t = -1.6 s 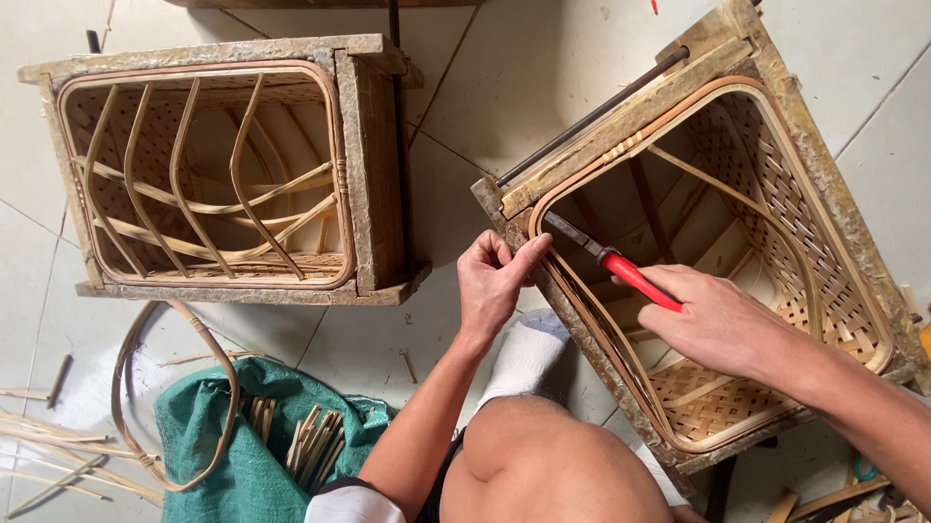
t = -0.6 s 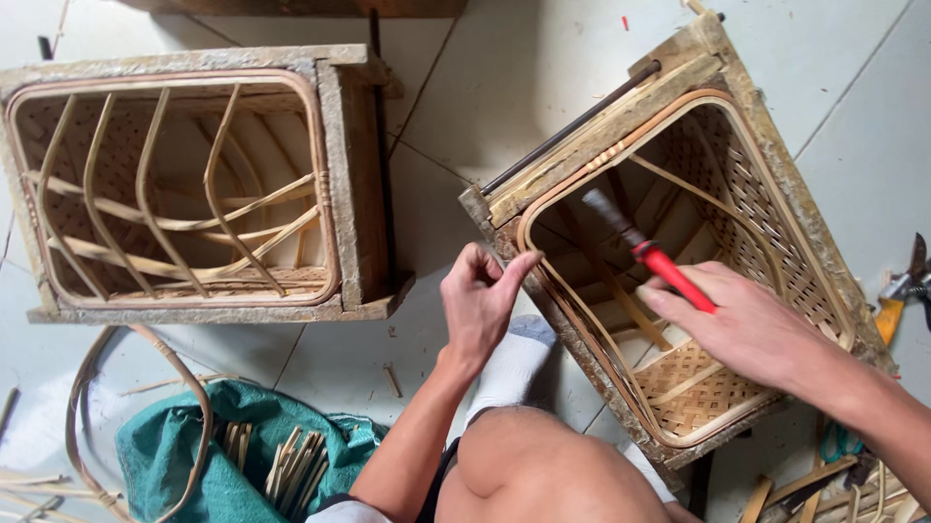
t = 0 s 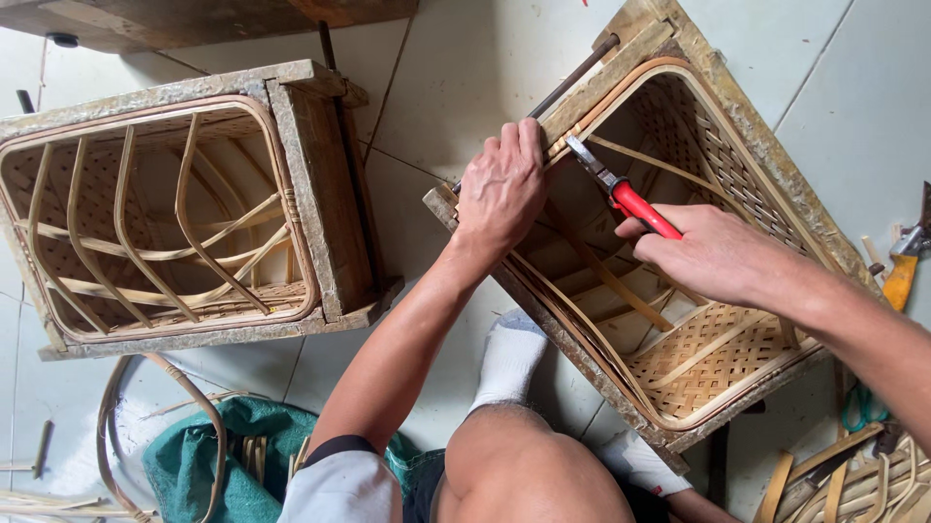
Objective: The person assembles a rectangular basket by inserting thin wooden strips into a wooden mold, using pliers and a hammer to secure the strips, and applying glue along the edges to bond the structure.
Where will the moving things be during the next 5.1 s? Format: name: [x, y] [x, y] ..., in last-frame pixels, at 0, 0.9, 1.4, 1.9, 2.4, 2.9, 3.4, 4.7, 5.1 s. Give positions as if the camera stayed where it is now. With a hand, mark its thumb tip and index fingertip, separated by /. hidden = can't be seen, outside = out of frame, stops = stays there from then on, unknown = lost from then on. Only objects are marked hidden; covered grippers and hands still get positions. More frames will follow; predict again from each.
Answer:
wooden mold with woven basket: [655, 240] [684, 240] [656, 239] [667, 209] [673, 163] [676, 181] [659, 192] [729, 224] [660, 208]
red-handled pliers: [621, 192] [605, 188] [708, 123] [867, 164] [528, 266] [602, 241] hidden [799, 373] [799, 373]
ball-peen hammer: hidden [762, 441] [762, 441] [762, 441] [762, 441] [762, 441] [762, 441] [763, 427] [751, 400]
left hand: [528, 154]/[525, 145] [557, 165]/[515, 156] [547, 134]/[530, 122] [549, 117]/[515, 102] [553, 120]/[492, 99] [552, 132]/[493, 97] [515, 143]/[483, 140] [660, 333]/[708, 272] [727, 153]/[798, 119]
right hand: [640, 248]/[630, 233] [604, 227]/[614, 246] [709, 138]/[690, 187] [815, 228]/[797, 247] [542, 308]/[586, 275] [620, 293]/[661, 270] [849, 413]/[861, 428] [713, 409]/[740, 407] [714, 393]/[729, 401]

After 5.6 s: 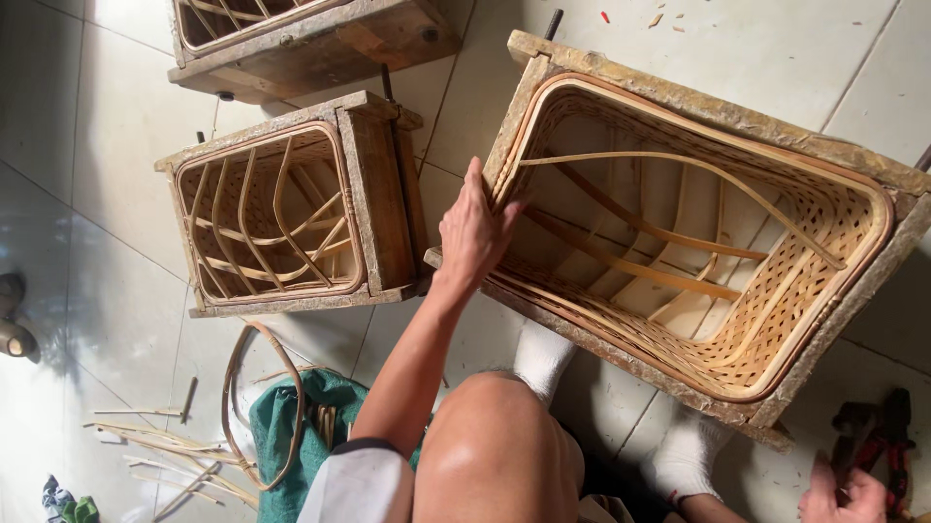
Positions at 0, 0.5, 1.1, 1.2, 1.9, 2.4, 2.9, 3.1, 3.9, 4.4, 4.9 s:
wooden mold with woven basket: [691, 240] [686, 231] [674, 225] [679, 234] [687, 238] [643, 219] [717, 201] [717, 201] [666, 162] [634, 160] [644, 169]
ball-peen hammer: [847, 458] [875, 233] [567, 272] [544, 282] [927, 491] [784, 462] [759, 424] stops
left hand: [521, 200]/[474, 160] [516, 221]/[475, 218] [506, 222]/[470, 211] [506, 221]/[472, 209] [702, 185]/[721, 101] [761, 166]/[731, 118] [726, 146]/[749, 89] [586, 151]/[574, 113] [502, 186]/[498, 176] [473, 176]/[478, 163] [493, 181]/[492, 169]
right hand: [821, 455]/[831, 480] [747, 296]/[712, 318] [570, 216]/[529, 247] [566, 216]/[526, 250] [874, 485]/[860, 501] [773, 454]/[786, 460] outside outside outside outside [897, 456]/[909, 466]

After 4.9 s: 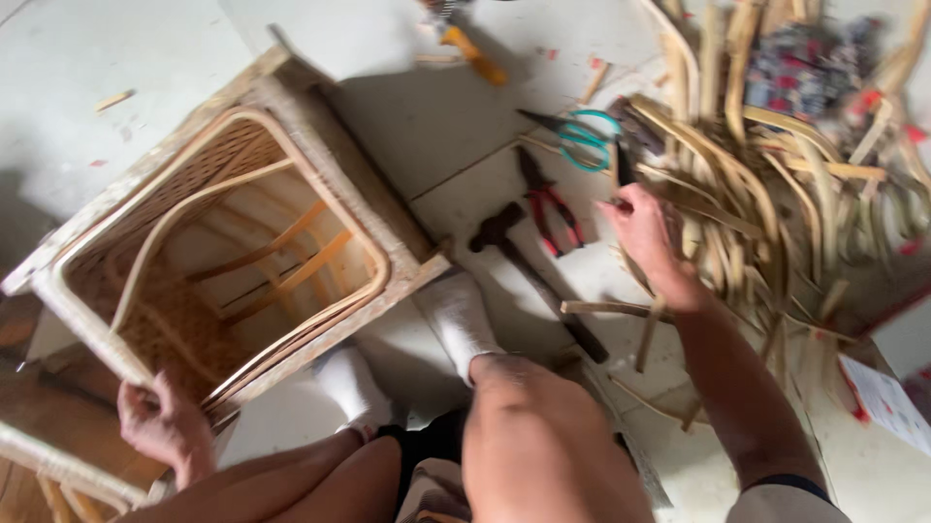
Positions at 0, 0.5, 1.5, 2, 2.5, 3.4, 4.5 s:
wooden mold with woven basket: [225, 254] [227, 272] [210, 316] [159, 339] [185, 331] [213, 292] [211, 277]
thin bamboo strip: [640, 269] [545, 273] [244, 287] [263, 277] [269, 274] [204, 266] [204, 266]
left hand: [160, 378]/[149, 371] [149, 387]/[114, 389] [127, 400]/[91, 398] [92, 409]/[25, 408] [117, 410]/[66, 391] [302, 398]/[273, 360] [302, 374]/[274, 340]
right hand: [609, 203]/[622, 199] [378, 133]/[364, 117] [48, 388]/[21, 382] [89, 383]/[88, 373] [100, 383]/[100, 374] [340, 284]/[353, 250] [740, 187]/[768, 162]

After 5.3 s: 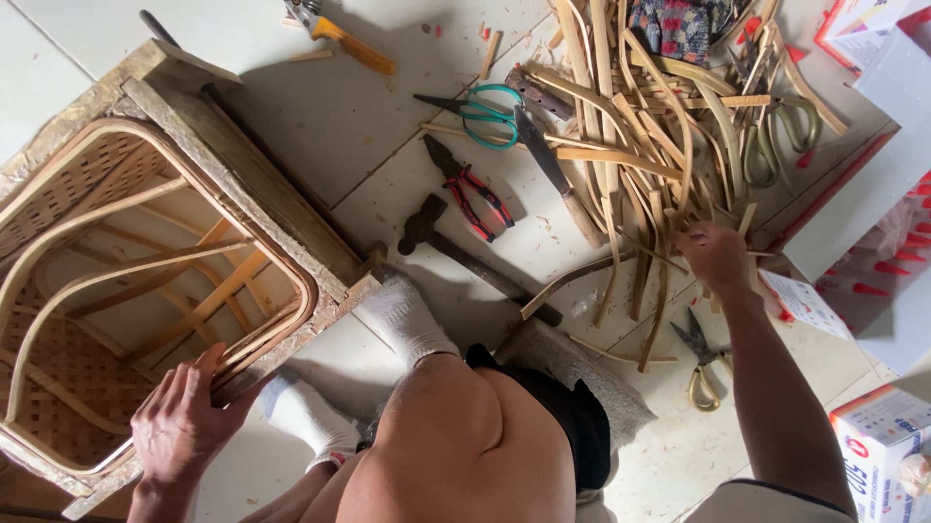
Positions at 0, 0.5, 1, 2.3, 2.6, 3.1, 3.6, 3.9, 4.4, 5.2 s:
wooden mold with woven basket: [153, 283] [130, 292] [117, 342] [120, 354] [120, 344] [160, 312] [203, 297] [177, 334] [210, 323] [165, 329]
thin bamboo strip: [706, 247] [671, 193] [269, 323] [155, 364] [175, 346] [172, 328] [178, 337] stops
left hand: [263, 380]/[214, 347] [273, 378]/[228, 339] [55, 471]/outside [45, 493]/outside [53, 488]/outside [86, 476]/[12, 491] [128, 464]/[54, 479] [67, 345]/outside [85, 295]/[56, 277] [24, 360]/outside
right hand: [677, 233]/[689, 232] [670, 210]/[661, 186] outside [7, 512]/[3, 501] [38, 491]/[29, 479] [55, 451]/[11, 469] [149, 317]/[75, 298] [89, 270]/[136, 269] [79, 256]/[111, 264] [76, 262]/[103, 271]

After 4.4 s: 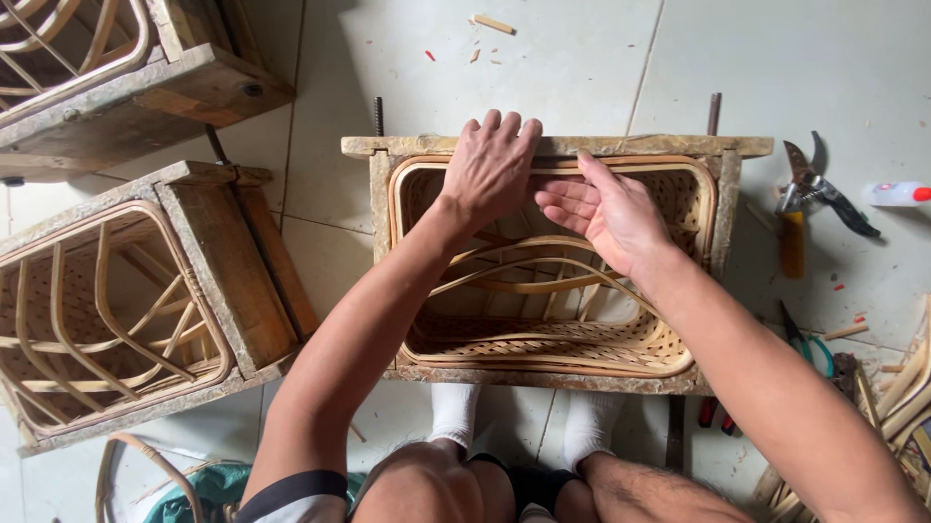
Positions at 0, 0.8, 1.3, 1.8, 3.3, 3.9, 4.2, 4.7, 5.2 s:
wooden mold with woven basket: [553, 261] [571, 256] [559, 264] [567, 259] [586, 279] [540, 259] [542, 265] [576, 264] [542, 268]
ball-peen hammer: [675, 431] [675, 431] [675, 431] [675, 431] [675, 431] [675, 431] [675, 431] [679, 427] [814, 458]
left hand: [518, 160]/[523, 131] [509, 190]/[496, 133] [471, 154]/[468, 166] [466, 142]/[472, 157] [612, 172]/[575, 132] [610, 169]/[559, 122] [592, 143]/[571, 116] [585, 136]/[579, 126] [587, 159]/[572, 136]
right hand: [588, 157]/[571, 170] [593, 164]/[575, 175] [584, 160]/[565, 173] [583, 158]/[566, 170] [603, 187]/[582, 188] [785, 408]/[795, 396] [716, 415]/[761, 406] [665, 428]/[706, 422] [790, 458]/[784, 467]

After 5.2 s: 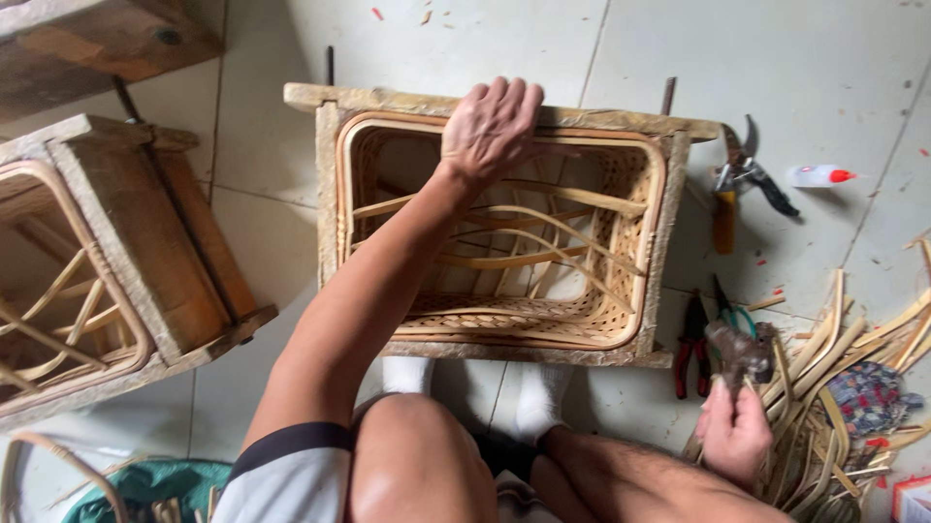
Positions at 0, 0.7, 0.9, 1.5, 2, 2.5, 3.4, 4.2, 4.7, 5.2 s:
wooden mold with woven basket: [498, 232] [516, 241] [531, 235] [544, 255] [480, 244] [471, 238] [481, 196] [464, 170] [453, 173] [454, 173]
ball-peen hammer: [736, 385] [728, 214] [604, 180] [450, 144] [767, 283] [738, 254] [662, 393] [643, 374] [633, 381] [633, 381]
left hand: [537, 122]/[524, 99] [558, 125]/[529, 106] [545, 110]/[525, 103] [551, 126]/[542, 106] [561, 166]/[514, 113] [551, 166]/[502, 111] [566, 125]/[526, 61] [497, 99]/[463, 71] [487, 96]/[455, 72] [487, 97]/[456, 72]
right hand: [717, 390]/[711, 399] [703, 190]/[694, 182] [597, 186]/[590, 142] [479, 154]/[459, 100] [764, 262]/[762, 233] [716, 234]/[718, 198] [658, 388]/[661, 370] [639, 365]/[662, 358] [744, 376]/[753, 370] [820, 411]/[824, 408]

